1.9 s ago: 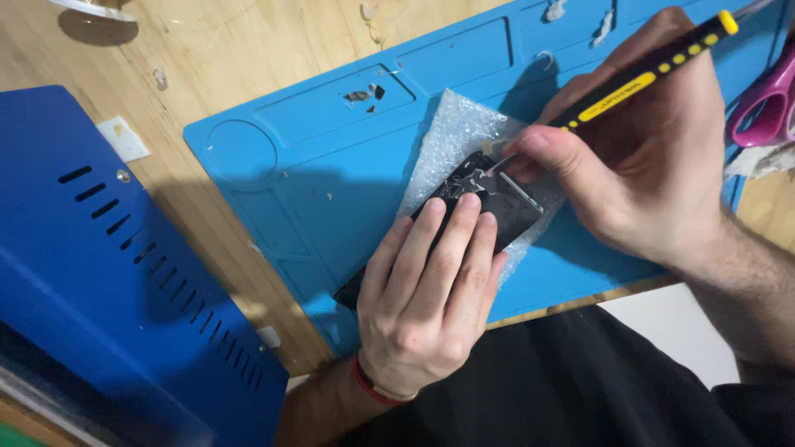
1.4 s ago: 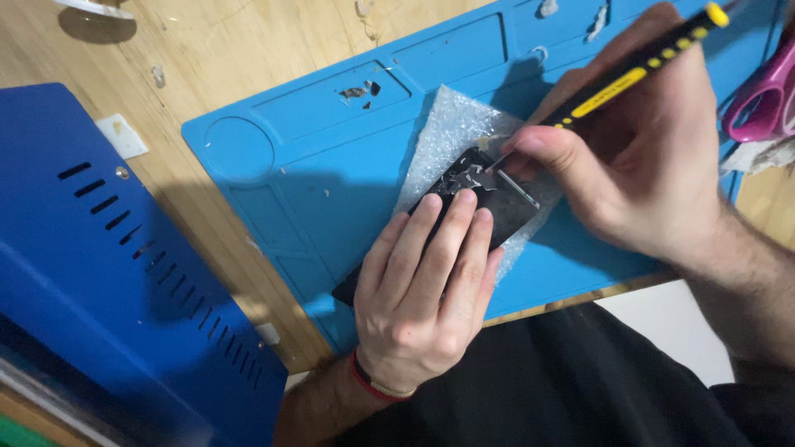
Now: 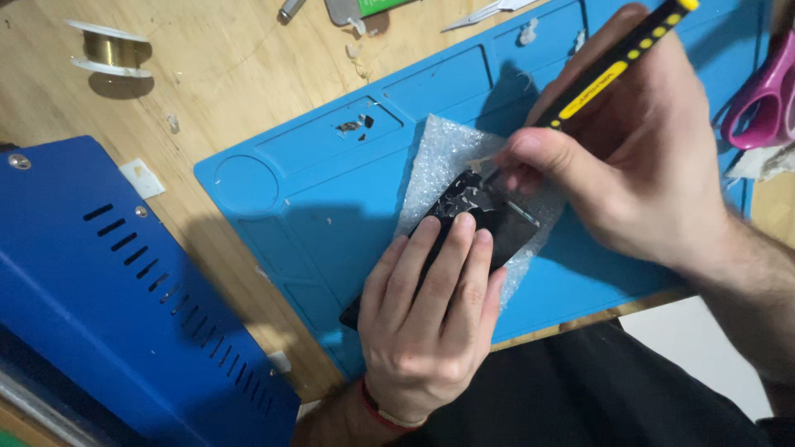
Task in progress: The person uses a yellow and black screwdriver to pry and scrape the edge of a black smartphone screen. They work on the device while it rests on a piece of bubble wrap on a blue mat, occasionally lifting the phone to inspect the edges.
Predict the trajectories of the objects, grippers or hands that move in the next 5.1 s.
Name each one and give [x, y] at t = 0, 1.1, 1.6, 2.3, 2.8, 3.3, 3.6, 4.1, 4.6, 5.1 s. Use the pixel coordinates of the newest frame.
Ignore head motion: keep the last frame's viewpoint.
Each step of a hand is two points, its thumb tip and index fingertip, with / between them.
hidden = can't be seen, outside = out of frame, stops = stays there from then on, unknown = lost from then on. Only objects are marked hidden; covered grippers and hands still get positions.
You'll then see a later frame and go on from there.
yellow and black pry tool: [599, 79] [581, 66] [542, 98] [492, 125] [496, 121] [499, 138] [495, 154] [505, 155] [585, 136] [556, 129]
black smartphone screen: [440, 258] [414, 256] [398, 250] [401, 246] stops
left hand: [505, 269]/[488, 236] [482, 266]/[480, 250] [469, 286]/[470, 271] [453, 297]/[470, 277] [459, 291]/[470, 278] [459, 289]/[467, 278] [457, 289]/[467, 278] [458, 288]/[465, 279] [475, 279]/[471, 283] [475, 287]/[482, 279]
right hand: [505, 152]/[553, 99] [506, 124]/[516, 124] [480, 183]/[494, 136] [470, 210]/[476, 166] [480, 208]/[478, 165] [479, 214]/[476, 184] [480, 213]/[479, 197] [490, 209]/[482, 187] [518, 185]/[531, 156] [493, 188]/[513, 175]

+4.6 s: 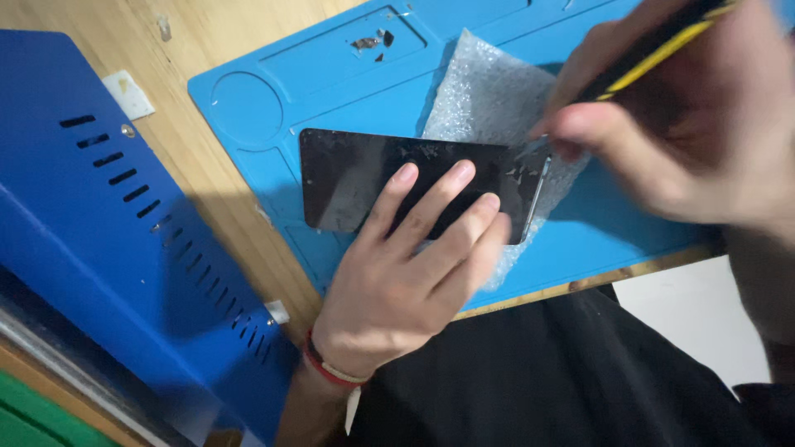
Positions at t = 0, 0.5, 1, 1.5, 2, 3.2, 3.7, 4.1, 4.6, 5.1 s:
yellow and black pry tool: [648, 55] [607, 56] [601, 64] [598, 59] [604, 57] [600, 80] [598, 75] [590, 82] [579, 87] [592, 104]
right hand: [564, 113]/[578, 84] [530, 122]/[550, 114] [531, 134]/[552, 109] [533, 136]/[549, 107] [538, 121]/[557, 107] [526, 151]/[545, 124] [534, 143]/[547, 113] [527, 153]/[544, 117] [533, 158]/[543, 118] [541, 168]/[531, 155]

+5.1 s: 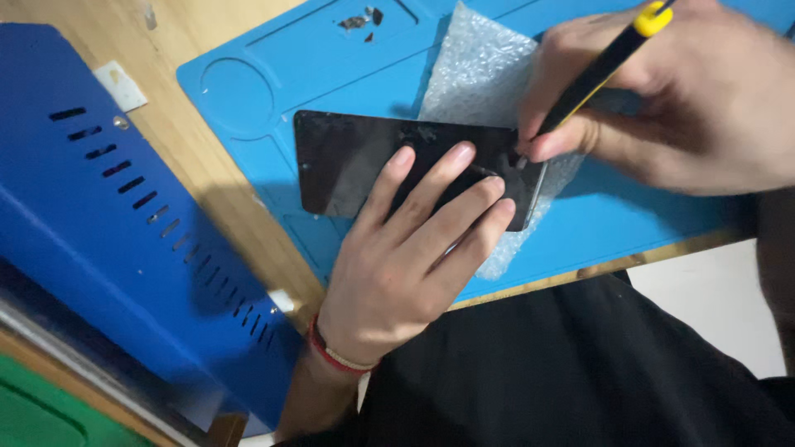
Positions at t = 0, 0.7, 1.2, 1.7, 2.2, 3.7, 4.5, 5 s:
yellow and black pry tool: [594, 75] [611, 48] [608, 58] [709, 37] [654, 47] [660, 47] [743, 73] [710, 90]
right hand: [540, 146]/[530, 133] [558, 118]/[552, 100] [553, 133]/[550, 111] [619, 84]/[624, 70] [567, 108]/[583, 83] [568, 111]/[581, 104] [641, 100]/[671, 88] [592, 118]/[623, 102]

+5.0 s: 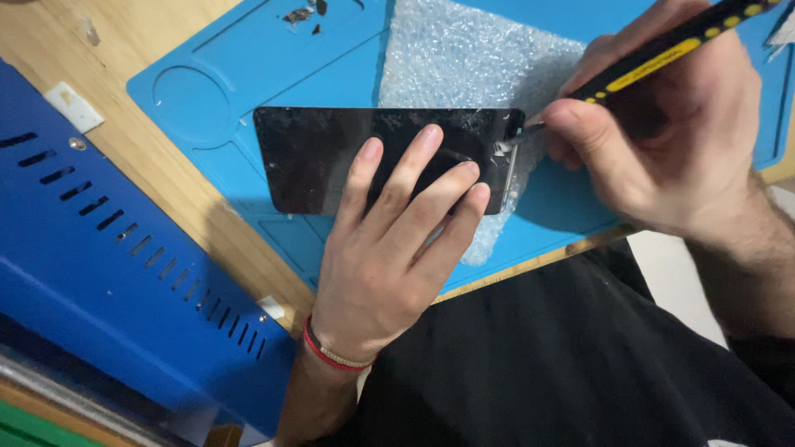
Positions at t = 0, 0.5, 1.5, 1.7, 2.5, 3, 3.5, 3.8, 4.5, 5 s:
yellow and black pry tool: [658, 55] [645, 58] [622, 70] [616, 79] [622, 67] [631, 63] [639, 68] [635, 78] [639, 83] [623, 66]
right hand: [546, 96]/[578, 76] [540, 100]/[565, 86] [522, 125]/[547, 108] [517, 123]/[552, 98] [529, 119]/[560, 87] [536, 112]/[571, 86] [548, 121]/[563, 100] [551, 125]/[568, 100] [547, 131]/[569, 99] [554, 103]/[567, 92]

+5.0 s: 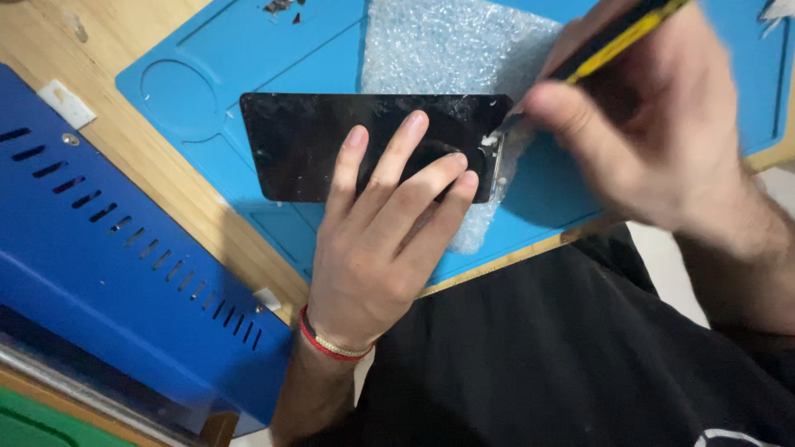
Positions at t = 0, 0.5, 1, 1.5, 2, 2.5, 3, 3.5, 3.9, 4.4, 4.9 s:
yellow and black pry tool: [609, 42] [597, 43] [589, 44] [587, 52] [593, 51] [595, 43] [598, 42] [608, 39] [619, 56] [621, 54] [625, 51]
right hand: [539, 83]/[554, 72] [520, 98]/[536, 83] [513, 94]/[524, 92] [516, 105]/[527, 101] [520, 108]/[528, 105] [522, 106]/[525, 101] [518, 108]/[524, 108] [527, 93]/[538, 86] [534, 115]/[545, 96] stops

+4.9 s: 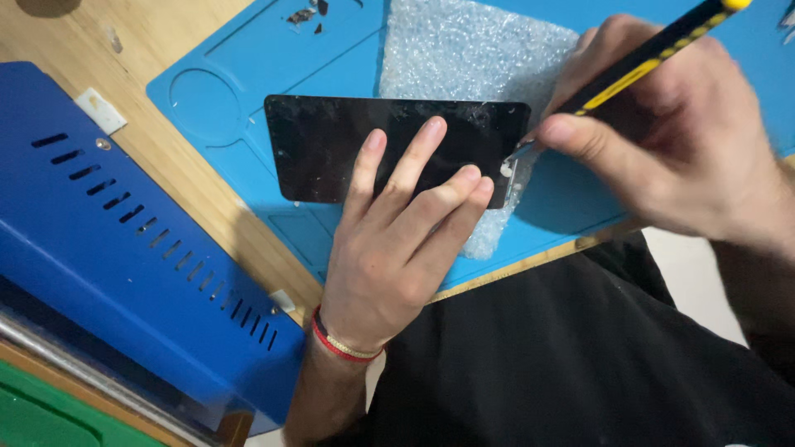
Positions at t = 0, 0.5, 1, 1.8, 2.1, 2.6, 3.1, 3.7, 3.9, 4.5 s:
yellow and black pry tool: [636, 67] [632, 69] [642, 60] outside [794, 228] outside hidden hidden outside [744, 149]
left hand: [477, 197]/[488, 192] [476, 197]/[487, 190] [477, 199]/[489, 190] [481, 206]/[481, 209] [591, 302]/[536, 227] [602, 96]/[615, 97] [768, 185]/[755, 154] [666, 291]/[646, 279] [598, 348]/[605, 373] [607, 419]/[512, 384]
right hand: [548, 124]/[554, 112] [544, 124]/[551, 117] [551, 134]/[549, 121] [731, 20]/[706, 18] [619, 231]/[636, 209] [752, 157]/[773, 128] outside outside outside [635, 418]/[593, 362]

